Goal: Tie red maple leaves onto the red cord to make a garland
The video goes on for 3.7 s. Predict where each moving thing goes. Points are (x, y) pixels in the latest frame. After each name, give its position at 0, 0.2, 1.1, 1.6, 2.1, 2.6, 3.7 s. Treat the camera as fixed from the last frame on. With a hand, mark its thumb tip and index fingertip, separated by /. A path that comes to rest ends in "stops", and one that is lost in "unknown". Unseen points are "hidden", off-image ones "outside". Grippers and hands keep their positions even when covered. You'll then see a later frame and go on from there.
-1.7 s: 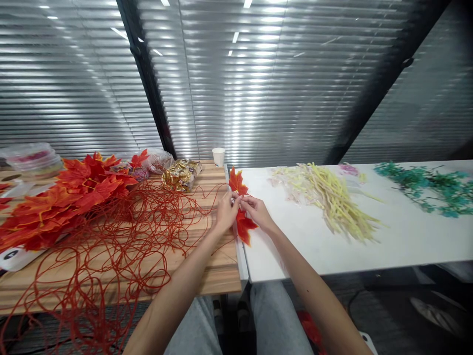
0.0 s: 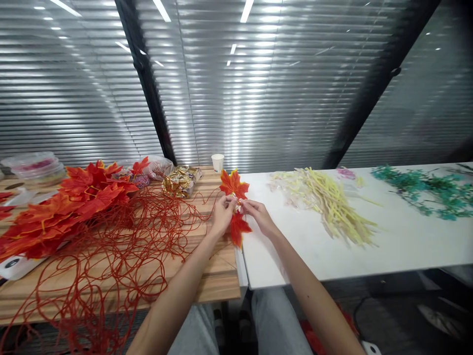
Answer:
red maple leaf pair: (236, 206) (238, 206) (251, 200) (260, 197) (272, 192) (259, 206) (262, 215)
long tangled red cord: (124, 253) (125, 253) (125, 255) (123, 257) (123, 257) (125, 257) (82, 279)
left hand: (238, 200)/(237, 203) (239, 200)/(238, 203) (220, 190)/(222, 192) (208, 189)/(210, 188) (235, 198)/(233, 196) (240, 201)/(238, 202) (233, 189)/(235, 185)
right hand: (244, 204)/(240, 209) (241, 207)/(239, 207) (252, 198)/(250, 200) (263, 194)/(260, 195) (278, 192)/(274, 192) (262, 198)/(256, 191) (246, 206)/(242, 206)

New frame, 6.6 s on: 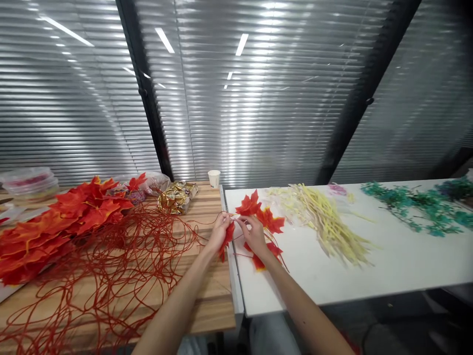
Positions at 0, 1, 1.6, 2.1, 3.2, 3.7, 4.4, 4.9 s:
long tangled red cord: (118, 271) (119, 277) (117, 278) stops

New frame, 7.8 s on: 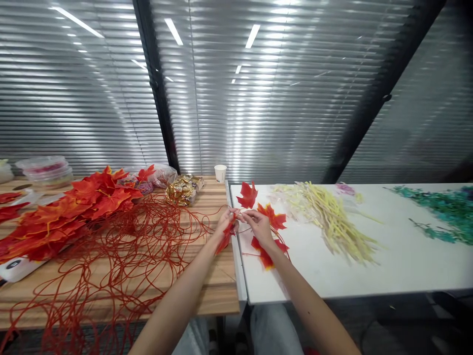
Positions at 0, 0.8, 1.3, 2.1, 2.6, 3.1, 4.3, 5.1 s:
red maple leaf pair: (238, 215) (243, 215) (245, 215) (250, 217) (253, 221) stops
left hand: (237, 212)/(238, 213) (244, 214)/(239, 215) (243, 214)/(242, 212) (246, 215)/(243, 216) (248, 218)/(248, 216) (249, 220)/(247, 218) (248, 220)/(247, 218) (250, 219)/(251, 219)

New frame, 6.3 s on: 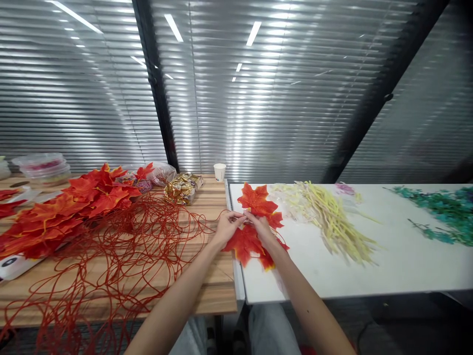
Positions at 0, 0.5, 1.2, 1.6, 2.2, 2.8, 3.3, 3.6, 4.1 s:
red maple leaf pair: (251, 222) (250, 221) (250, 219) (245, 214) (239, 210) (244, 214) (245, 214) (247, 216) (259, 211)
left hand: (248, 218)/(247, 218) (247, 218)/(246, 218) (246, 217)/(246, 217) (241, 212)/(240, 211) (236, 208)/(234, 208) (242, 213)/(242, 213) (241, 212)/(243, 211) (240, 211)/(243, 208) (240, 210)/(242, 213)
right hand: (245, 213)/(243, 217) (245, 214)/(244, 217) (245, 213)/(242, 214) (250, 209)/(249, 208) (263, 207)/(263, 200) (245, 214)/(239, 211) (244, 215)/(240, 208) (245, 214)/(241, 207) (259, 209)/(258, 201)

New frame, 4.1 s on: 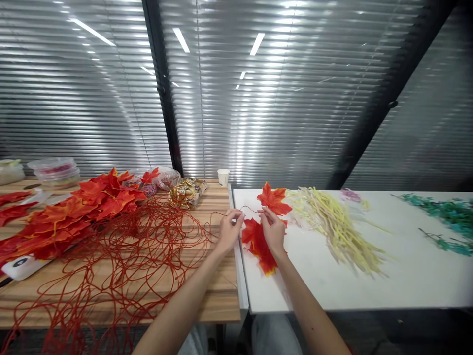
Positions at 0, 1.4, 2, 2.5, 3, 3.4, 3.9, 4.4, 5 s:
red maple leaf pair: (264, 217) (257, 221) (253, 221) stops
left hand: (244, 216)/(247, 219) (243, 226)/(254, 223) unknown
right hand: (263, 214)/(262, 207) (256, 216)/(252, 211) (242, 230)/(238, 229) (242, 231)/(244, 230) (247, 225)/(249, 227) (248, 222)/(245, 224) (248, 222)/(246, 227) (248, 221)/(245, 225) (254, 216)/(252, 216)

